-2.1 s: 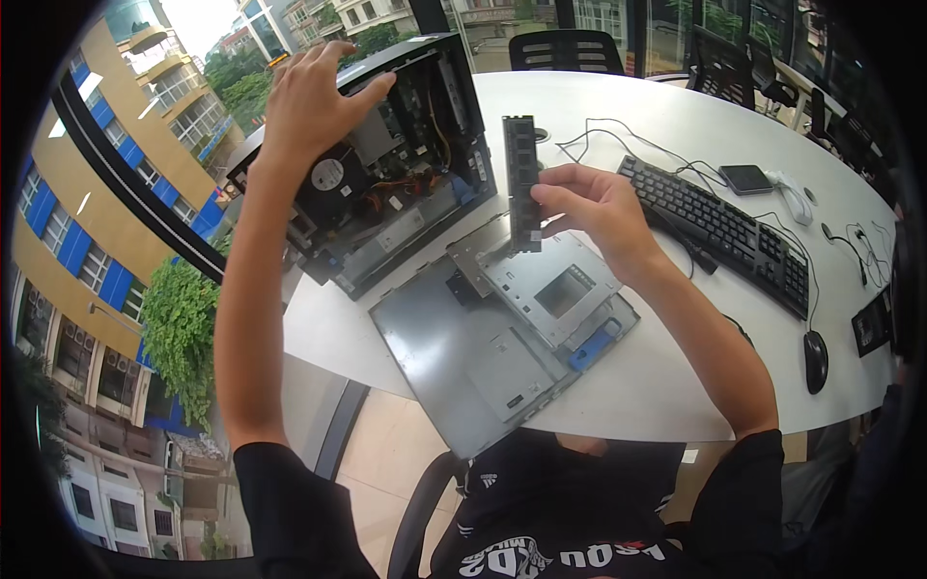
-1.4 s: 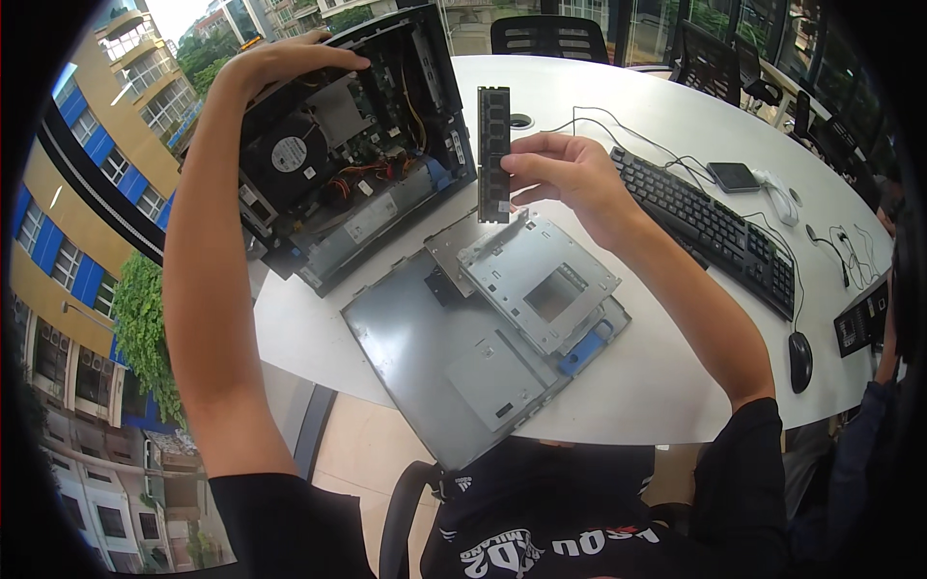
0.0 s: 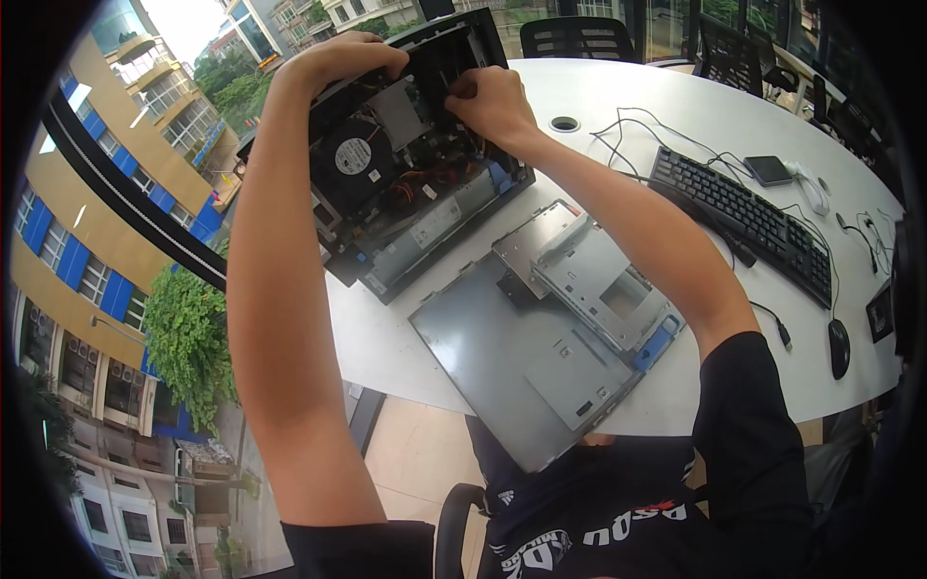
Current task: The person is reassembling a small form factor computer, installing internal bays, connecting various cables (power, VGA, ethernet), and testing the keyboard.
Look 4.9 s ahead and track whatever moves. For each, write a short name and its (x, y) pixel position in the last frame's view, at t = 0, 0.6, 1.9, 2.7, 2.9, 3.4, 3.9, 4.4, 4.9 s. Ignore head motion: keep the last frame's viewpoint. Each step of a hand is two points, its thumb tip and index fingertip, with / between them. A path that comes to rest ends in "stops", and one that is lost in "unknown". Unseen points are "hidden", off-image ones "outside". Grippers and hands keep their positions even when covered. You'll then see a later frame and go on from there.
left hand: (391, 67)/(380, 73) (391, 68)/(381, 72) (416, 32)/(391, 50) (418, 30)/(398, 44) (421, 31)/(402, 46) (421, 31)/(398, 44) (428, 32)/(402, 49) (438, 31)/(404, 53) (425, 18)/(391, 42)

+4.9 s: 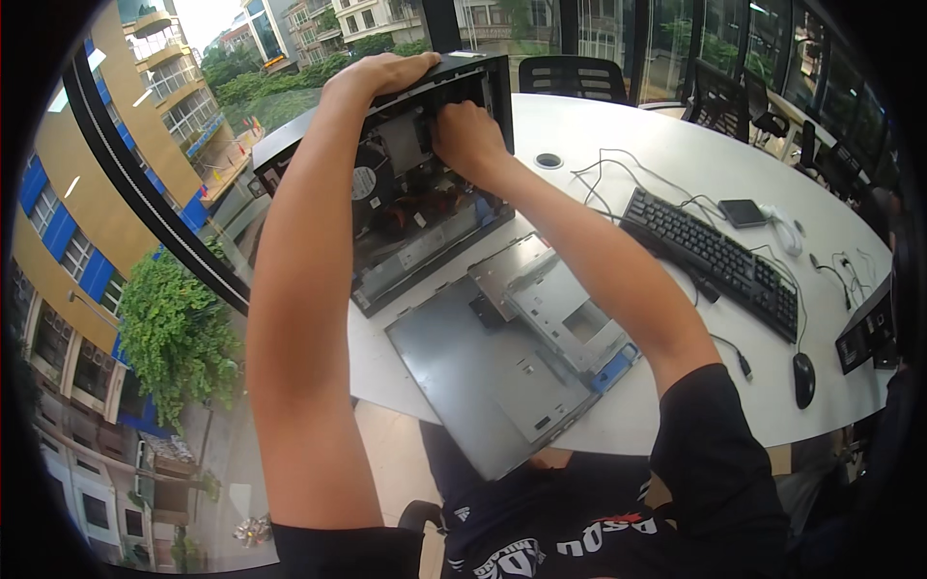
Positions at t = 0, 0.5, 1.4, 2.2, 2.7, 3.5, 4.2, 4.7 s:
black small form factor computer case: (397, 185) (410, 183) (413, 184) (416, 188) (385, 185) (389, 179) (394, 183) (397, 179)
silver drive cage with blue latch: (574, 316) (574, 316) (574, 316) (574, 316) (574, 316) (573, 306) (564, 258) (511, 176)
left hand: (437, 53)/(403, 69) (447, 46)/(425, 57) (442, 53)/(410, 61) (444, 54)/(435, 65) (406, 60)/(413, 46) (399, 61)/(399, 57) (438, 58)/(413, 67) (446, 58)/(408, 55)
right hand: (440, 135)/(446, 136) (437, 119)/(455, 116) (455, 151)/(461, 147) (556, 230)/(561, 216) (618, 280)/(593, 286) (596, 284)/(568, 288) (639, 233)/(590, 237) (563, 143)/(528, 153)

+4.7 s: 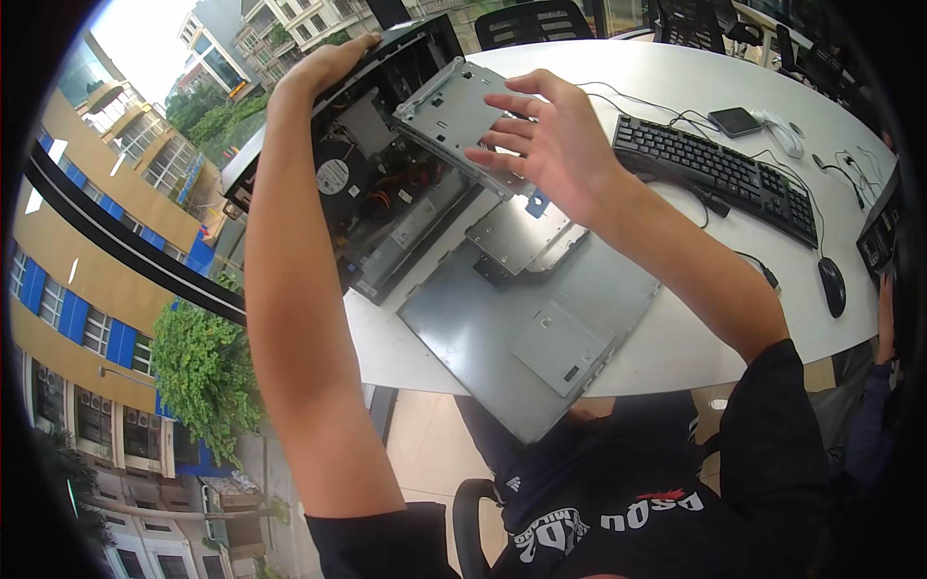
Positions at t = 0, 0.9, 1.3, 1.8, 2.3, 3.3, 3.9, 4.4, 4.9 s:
silver drive cage with blue latch: (471, 130) (424, 104) (418, 98) (406, 100) (406, 107) stops
slim optical drive with yellow label: (524, 234) (524, 234) (524, 234) (524, 234) (524, 234) (524, 234) (524, 234) (510, 232) (506, 214)
left hand: (381, 36)/(346, 46) (376, 39)/(346, 59) (382, 39)/(346, 62) (397, 68)/(363, 77) (392, 91)/(365, 78) (391, 85)/(369, 75) (376, 82)/(341, 64) (362, 77)/(334, 55) (382, 82)/(352, 60)
right hand: (513, 83)/(486, 105) (464, 71)/(446, 84) (439, 90)/(431, 97) (432, 88)/(416, 91) (427, 95)/(411, 92) (469, 208)/(439, 147) (504, 218)/(483, 175) (524, 299)/(496, 230) (493, 252)/(507, 244)

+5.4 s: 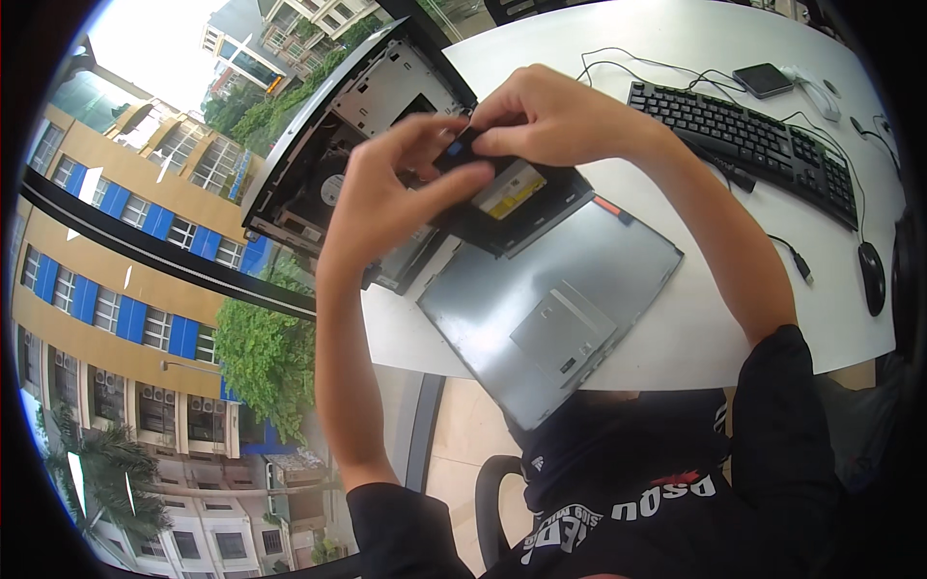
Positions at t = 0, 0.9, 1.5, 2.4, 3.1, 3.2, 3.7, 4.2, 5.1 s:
slim optical drive with yellow label: (507, 191) (394, 126) (395, 119) (401, 115) stops
left hand: (466, 161)/(451, 119) (386, 151)/(369, 152) (391, 144)/(370, 145) (397, 142)/(388, 175) (383, 113)/(349, 142) (382, 88)/(319, 73) (386, 97)/(327, 80) (394, 92)/(334, 74) (379, 90)/(337, 70)
right hand: (489, 150)/(477, 141) (490, 116)/(488, 87) (496, 124)/(491, 97) (500, 135)/(498, 108) (504, 121)/(506, 92) (504, 119)/(505, 91) (505, 109)/(507, 81) (413, 111)/(439, 55) (410, 108)/(431, 78)

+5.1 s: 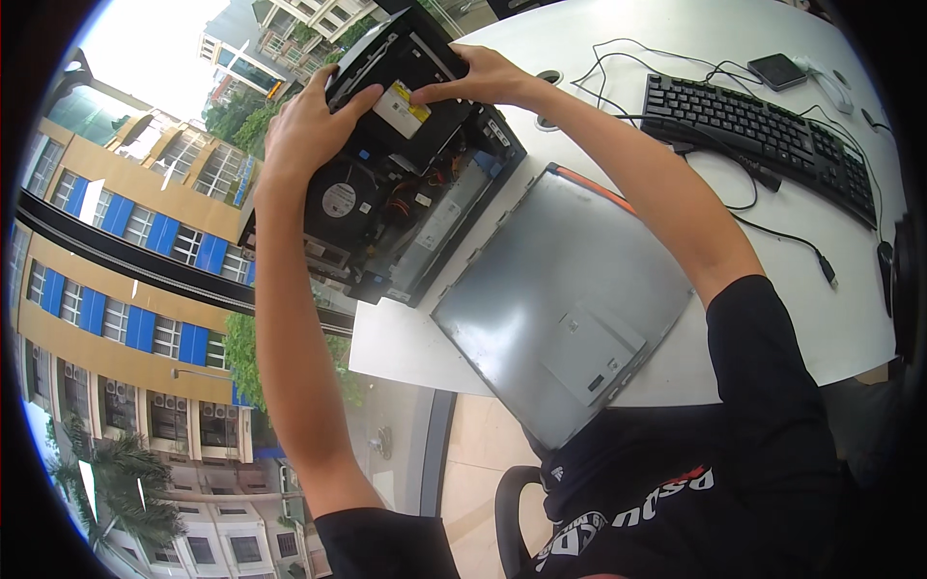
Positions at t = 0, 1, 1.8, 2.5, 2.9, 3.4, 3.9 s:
black small form factor computer case: (382, 165) (384, 166) (386, 166) (385, 166) (390, 165) (397, 182) (369, 222)
slim optical drive with yellow label: (404, 109) (406, 108) (409, 107) (410, 106) (415, 96) (434, 112) hidden
orange SATA cable: (591, 187) (591, 187) (591, 187) (591, 187) (591, 187) (617, 187) (446, 240)
left hand: (379, 91)/(333, 71) (371, 125)/(338, 68) (381, 92)/(333, 72) (376, 128)/(336, 69) (379, 119)/(340, 61) (341, 129)/(296, 96) (327, 133)/(307, 124)
right hand: (414, 108)/(435, 76) (415, 108)/(433, 73) (418, 96)/(451, 55) (420, 93)/(444, 62) (449, 90)/(479, 73) (597, 182)/(605, 168) (456, 236)/(468, 225)

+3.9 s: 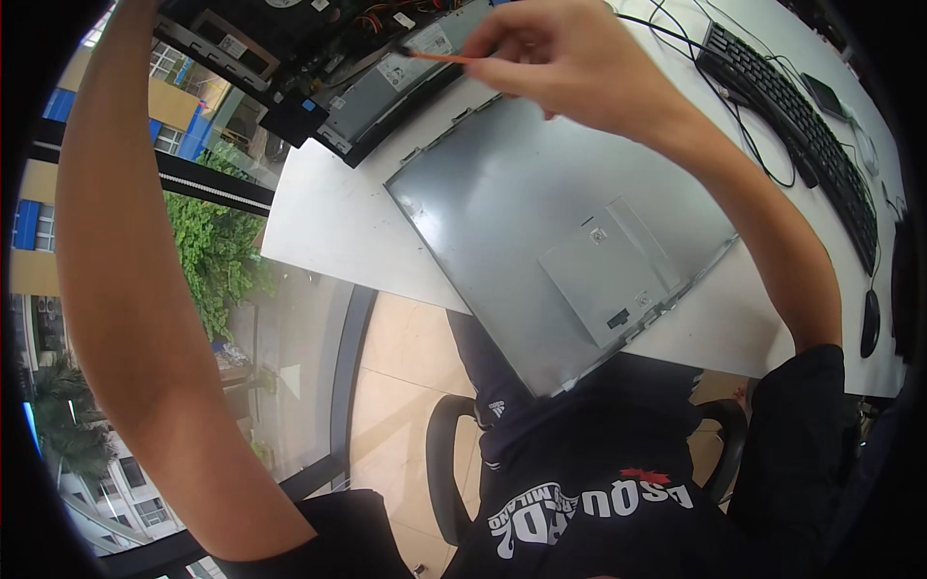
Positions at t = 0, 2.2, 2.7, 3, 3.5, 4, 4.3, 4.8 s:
black small form factor computer case: (326, 43) hidden hidden hidden (303, 52) (301, 54) (304, 42) (315, 34)
orange SATA cable: (461, 59) (373, 81) (371, 77) (376, 72) (384, 114) (371, 136) (366, 132) hidden
right hand: (472, 62)/(483, 60) (329, 30)/(345, 14) (328, 23)/(342, 12) (351, 18)/(374, 4) (324, 33)/(343, 29) (320, 40)/(341, 41) (324, 41)/(332, 40) (310, 53)/(323, 43)

